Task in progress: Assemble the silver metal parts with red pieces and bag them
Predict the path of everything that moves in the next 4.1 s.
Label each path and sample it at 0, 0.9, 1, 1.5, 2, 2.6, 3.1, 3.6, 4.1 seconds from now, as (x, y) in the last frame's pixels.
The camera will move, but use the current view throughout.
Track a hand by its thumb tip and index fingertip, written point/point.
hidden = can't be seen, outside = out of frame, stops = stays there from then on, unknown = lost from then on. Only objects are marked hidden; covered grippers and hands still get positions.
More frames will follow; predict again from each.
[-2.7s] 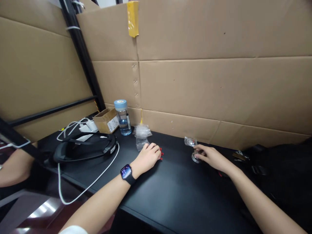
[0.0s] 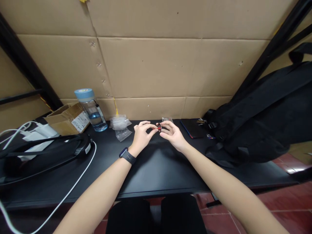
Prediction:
silver metal disc: (159, 127) (160, 130) (160, 130) (160, 132) (159, 131) (160, 141) stops
silver metal disc: hidden hidden hidden hidden hidden hidden (173, 130) (173, 130) (162, 127)
small red piece: (159, 129) (158, 130) (159, 131) hidden hidden (161, 140) stops
small red piece: hidden hidden hidden hidden hidden hidden (142, 137) (147, 141) (153, 130)
left hand: (156, 129)/(157, 130) (158, 130)/(157, 131) (158, 130)/(158, 131) (158, 131)/(158, 132) (157, 129)/(158, 131) (146, 129)/(149, 128) (142, 138)/(143, 138) (148, 141)/(147, 142) (153, 131)/(153, 131)
right hand: (160, 135)/(162, 125) (158, 136)/(162, 129) (159, 135)/(162, 130) (158, 135)/(161, 132) (160, 133)/(159, 134) (162, 138)/(162, 139) (172, 133)/(171, 130) (172, 131)/(171, 128) (161, 133)/(162, 123)

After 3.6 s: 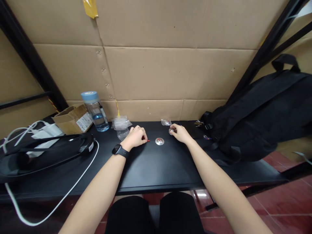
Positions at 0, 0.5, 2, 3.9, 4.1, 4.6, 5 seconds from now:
silver metal disc: (159, 141) (159, 141) (159, 141) (157, 134) (157, 134) (161, 130) (164, 127)
silver metal disc: (172, 131) (161, 127) (159, 131) (158, 133) (158, 133) (162, 130) (165, 127)
small red piece: (160, 140) (160, 140) hidden hidden hidden (157, 130) (160, 128)
small red piece: (147, 140) (153, 130) (158, 131) hidden hidden hidden hidden
small clear plastic bag: (123, 135) (123, 135) (123, 135) (123, 135) (123, 135) (131, 126) (138, 119)
left hand: (148, 141)/(146, 141) (153, 131)/(153, 131) (156, 131)/(158, 130) (155, 132)/(155, 134) (156, 133)/(156, 134) (133, 133)/(131, 137) (139, 126)/(142, 124)
right hand: (171, 132)/(170, 128) (160, 132)/(161, 123) (160, 133)/(159, 137) (158, 131)/(159, 132) (158, 131)/(157, 128) (158, 133)/(159, 126) (162, 131)/(164, 122)

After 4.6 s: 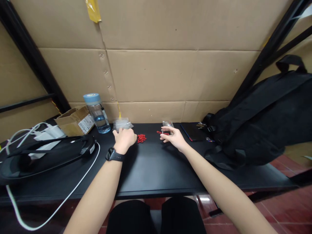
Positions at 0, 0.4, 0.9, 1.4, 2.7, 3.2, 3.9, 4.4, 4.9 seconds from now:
silver metal disc: (163, 132) (166, 129) (170, 128) (173, 139) (162, 138) (161, 138) stops
silver metal disc: (164, 132) (167, 129) (171, 128) (174, 139) (163, 138) (162, 138) (161, 138) stops
small clear plastic bag: (133, 128) (139, 121) (165, 143) (163, 138) (164, 142) (161, 138) stops
left hand: (135, 135)/(133, 139) (141, 128)/(144, 125) (163, 149)/(163, 150) (163, 152)/(168, 148) (155, 146)/(158, 141) (158, 137)/(155, 143) (154, 139)/(159, 132) (155, 138)/(156, 137) (154, 138)/(157, 137)
right hand: (160, 135)/(161, 129) (164, 133)/(166, 124) (167, 132)/(170, 125) (173, 148)/(174, 144) (169, 138)/(167, 139) (166, 137)/(168, 139) (164, 137)/(161, 134) (165, 141)/(163, 139) (164, 143)/(161, 139)

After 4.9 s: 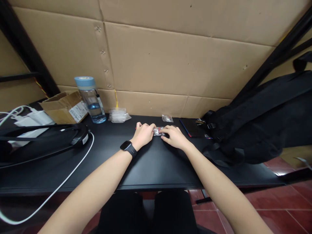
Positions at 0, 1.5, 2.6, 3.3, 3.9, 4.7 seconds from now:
small clear plastic bag: (158, 131) (154, 119) stops
silver metal disc: hidden (176, 118) (165, 119) (154, 123) (153, 124) (151, 128)
right hand: (162, 137)/(158, 133) (173, 126)/(165, 120) (165, 123)/(167, 120) (153, 129)/(155, 122) (152, 131)/(155, 125) (151, 133)/(154, 127)

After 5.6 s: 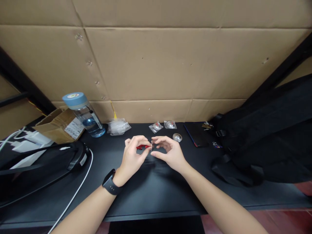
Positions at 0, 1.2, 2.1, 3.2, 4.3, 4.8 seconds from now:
silver metal disc: (152, 146) (150, 150) (155, 156) stops
silver metal disc: (177, 137) (177, 137) (176, 137) (150, 148) stops
small red piece: (148, 146) (152, 150) (156, 154) hidden hidden hidden
small red piece: hidden hidden (138, 147) (147, 147) (149, 147) (151, 148)
left hand: (149, 147)/(147, 144) (146, 144)/(149, 139) (140, 150)/(141, 149) (149, 147)/(150, 148) (148, 149)/(147, 147) (149, 148)/(147, 147)
right hand: (152, 156)/(156, 145) (156, 150)/(152, 150) (176, 142)/(173, 134) (150, 157)/(152, 146) (150, 158)/(155, 149) (155, 149)/(152, 149)

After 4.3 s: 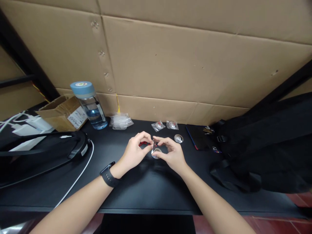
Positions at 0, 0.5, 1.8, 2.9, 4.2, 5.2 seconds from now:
silver metal disc: (156, 153) (156, 153) (156, 153) (153, 142) (158, 142) (168, 135)
silver metal disc: (155, 144) (155, 145) (158, 146) (156, 142) (161, 142) (171, 135)
small red piece: hidden hidden hidden hidden (153, 140) (163, 133)
small red piece: (153, 144) (154, 145) (156, 147) (159, 141) (164, 143) (174, 137)
left hand: (152, 145)/(151, 144) (151, 145)/(150, 143) (155, 148)/(157, 148) (150, 140)/(152, 141) (128, 136)/(124, 137) (141, 136)/(145, 129)
right hand: (153, 154)/(158, 147) (159, 146)/(155, 147) (160, 147)/(159, 148) (157, 143)/(158, 144) (157, 150)/(159, 139) (165, 141)/(169, 130)

